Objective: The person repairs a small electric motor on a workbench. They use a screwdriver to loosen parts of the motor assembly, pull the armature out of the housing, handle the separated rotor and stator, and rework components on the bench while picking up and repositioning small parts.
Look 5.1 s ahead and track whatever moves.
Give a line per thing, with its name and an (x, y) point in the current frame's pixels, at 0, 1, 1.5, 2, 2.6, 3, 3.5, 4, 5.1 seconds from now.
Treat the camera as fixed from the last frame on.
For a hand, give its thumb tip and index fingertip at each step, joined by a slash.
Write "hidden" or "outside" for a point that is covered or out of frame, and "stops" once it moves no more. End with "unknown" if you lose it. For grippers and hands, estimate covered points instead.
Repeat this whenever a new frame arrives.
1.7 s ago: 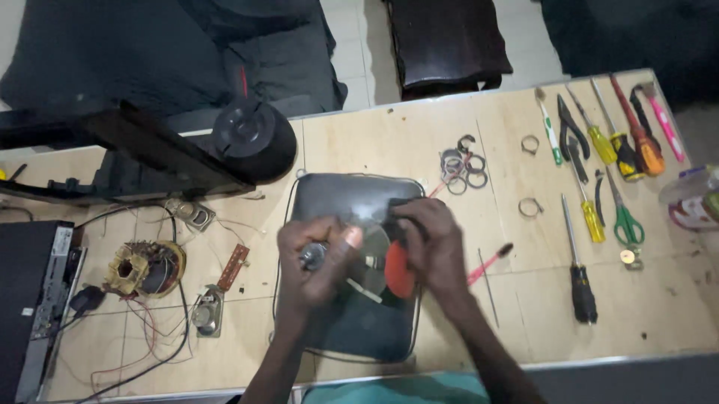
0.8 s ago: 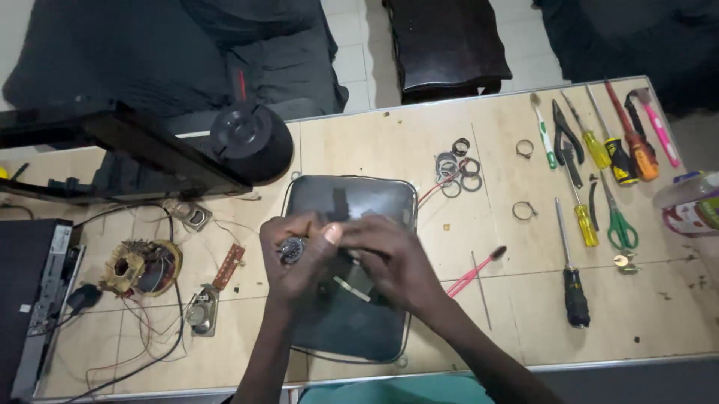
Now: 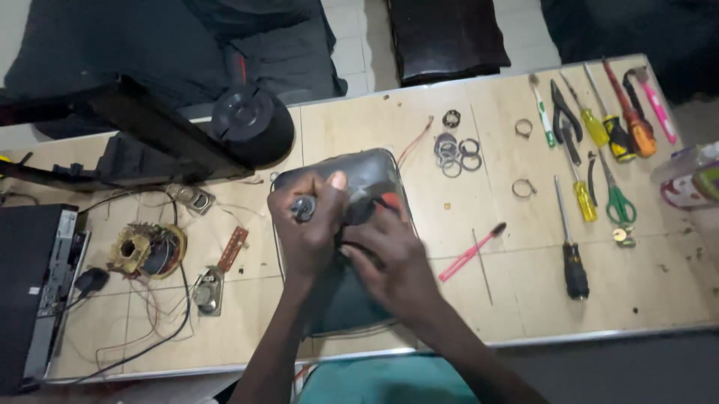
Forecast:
grey CRT picture tube: (343, 241) (329, 250) (329, 247) (327, 249) (326, 247) (335, 253) (326, 261) (308, 253) (283, 283)
black cleaning cloth: (359, 215) (366, 229) (374, 237) (447, 249) (368, 247) (360, 245) (341, 234) (313, 315) (356, 301)
left hand: (340, 175)/(336, 217) (334, 171)/(333, 217) (334, 167)/(334, 212) (307, 165)/(325, 207) (341, 171)/(330, 223) (338, 185)/(341, 203) (277, 265)/(307, 176) (334, 311)/(310, 289) (356, 340)/(366, 297)
right hand: (338, 246)/(336, 233) (351, 236)/(352, 223) (373, 232)/(367, 222) (435, 245)/(432, 232) (369, 250)/(366, 242) (343, 244)/(350, 235) (348, 255)/(339, 251) (340, 310)/(325, 305) (285, 225)/(263, 216)

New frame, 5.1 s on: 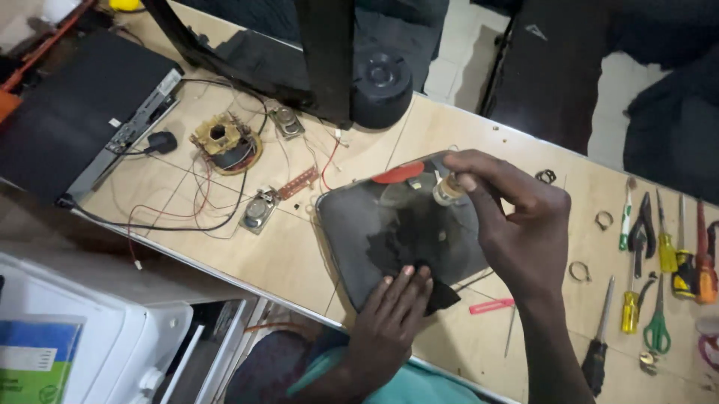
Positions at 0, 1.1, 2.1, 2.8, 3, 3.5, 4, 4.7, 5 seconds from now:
grey CRT picture tube: (407, 227) (427, 243) (400, 212) (430, 226) (430, 226) (485, 242) (477, 235) (467, 231) (471, 229)
black cleaning cloth: (421, 281) (420, 236) (395, 251) (406, 291) (431, 287) (463, 229) (443, 249) (488, 246) (478, 241)
left hand: (404, 314)/(431, 282) (414, 227)/(426, 204) (385, 256)/(406, 244) (390, 265)/(399, 254) (412, 279)/(423, 254) (527, 155)/(538, 149) (508, 140)/(486, 206) (479, 139)/(471, 197) (484, 134)/(478, 195)
right hand: (463, 177)/(449, 160) (477, 180)/(461, 169) (467, 170)/(455, 164) (507, 226)/(506, 205) (437, 295)/(431, 276) (471, 232)/(469, 214) (429, 236)/(438, 230) (469, 235)/(475, 233) (463, 233)/(467, 225)

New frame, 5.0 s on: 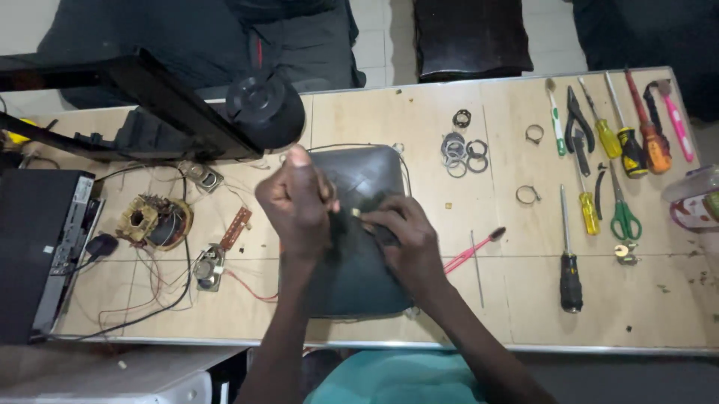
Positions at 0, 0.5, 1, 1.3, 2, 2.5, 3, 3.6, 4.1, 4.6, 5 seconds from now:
grey CRT picture tube: (343, 230) (339, 229) (335, 232) (348, 228) (352, 224) (347, 220) (355, 203) (364, 183) (372, 181) (362, 187) (353, 184)
black cleaning cloth: (382, 227) (386, 234) (378, 229) (426, 236) (356, 204) (373, 187) (356, 193) (360, 190) (366, 184) (380, 165) (353, 168)
left hand: (292, 149)/(327, 199) (290, 149)/(328, 198) (280, 150)/(311, 199) (280, 149)/(306, 190) (286, 151)/(320, 206) (295, 162)/(305, 221) (289, 171)/(307, 191) (311, 168)/(318, 206) (318, 161)/(326, 201) (318, 167)/(325, 205) (320, 166)/(327, 206)
right hand: (366, 225)/(363, 217) (380, 244)/(371, 228) (358, 228)/(365, 215) (415, 212)/(413, 201) (343, 208)/(336, 188) (345, 210)/(329, 194) (346, 202)/(334, 195) (347, 201)/(337, 187) (366, 185)/(357, 179) (378, 160)/(372, 166) (351, 177)/(337, 171)

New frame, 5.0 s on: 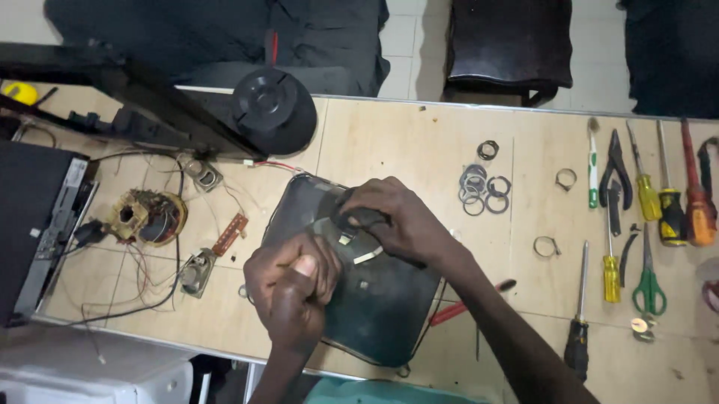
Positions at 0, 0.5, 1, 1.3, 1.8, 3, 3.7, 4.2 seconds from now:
grey CRT picture tube: (351, 269) (302, 270) (303, 272) (307, 268) (305, 267) (268, 315) stops
black cleaning cloth: (357, 213) (361, 204) (295, 221) (326, 207) (289, 213) (282, 270) (284, 296) (222, 331)
left hand: (312, 256)/(316, 294) (223, 327)/(257, 228) (325, 294)/(262, 249) (341, 286)/(267, 238) (336, 288)/(251, 240) (280, 279)/(280, 251) (285, 299)/(289, 266) (201, 336)/(227, 286)
right hand: (355, 223)/(339, 215) (357, 189)/(345, 177) (293, 214)/(302, 228) (321, 206)/(316, 211) (281, 215)/(277, 228) (239, 297)/(261, 290) (240, 298)/(261, 299) (247, 297)/(267, 298)

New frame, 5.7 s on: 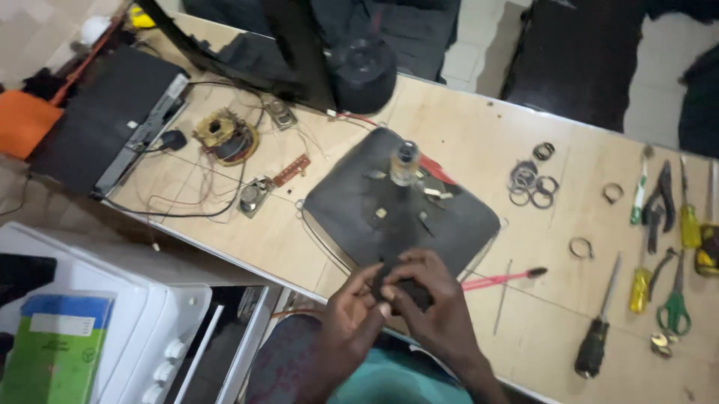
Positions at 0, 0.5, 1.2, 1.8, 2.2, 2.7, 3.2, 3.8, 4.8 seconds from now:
grey CRT picture tube: (401, 204) (405, 212) (399, 217) (410, 218) (414, 214) (409, 203) (395, 186) (396, 185) (416, 175)
black cleaning cloth: (402, 290) (387, 241) (435, 250) (412, 206) (460, 244) (462, 235) (445, 212) (459, 210) (462, 220)
left hand: (387, 305)/(388, 267) (368, 222)/(375, 207) (388, 227)/(374, 206) (394, 226)/(379, 211) (426, 206)/(388, 147) (403, 181)/(410, 158) (401, 174)/(403, 152) (408, 187)/(403, 158) (404, 180)/(411, 160)
right hand: (388, 288)/(389, 282) (383, 227)/(385, 225) (423, 247)/(415, 227) (411, 198)/(405, 189) (456, 234)/(458, 227) (454, 225)/(453, 220) (419, 199)/(422, 189) (465, 177)/(465, 179) (452, 203)/(453, 195)

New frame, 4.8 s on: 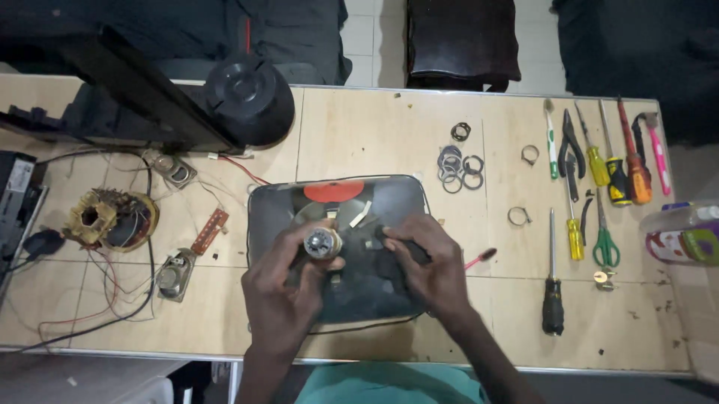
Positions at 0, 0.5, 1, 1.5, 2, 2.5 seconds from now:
grey CRT picture tube: (337, 249) (347, 258) (350, 254) (352, 245) (355, 244) (349, 237)
black cleaning cloth: (402, 256) (418, 247) (383, 249) (430, 214) (382, 242) (401, 212)
right hand: (388, 241)/(386, 231) (406, 261)/(393, 235) (376, 247)/(366, 236) (421, 217)/(418, 202) (371, 248)/(361, 237) (369, 224)/(354, 223)

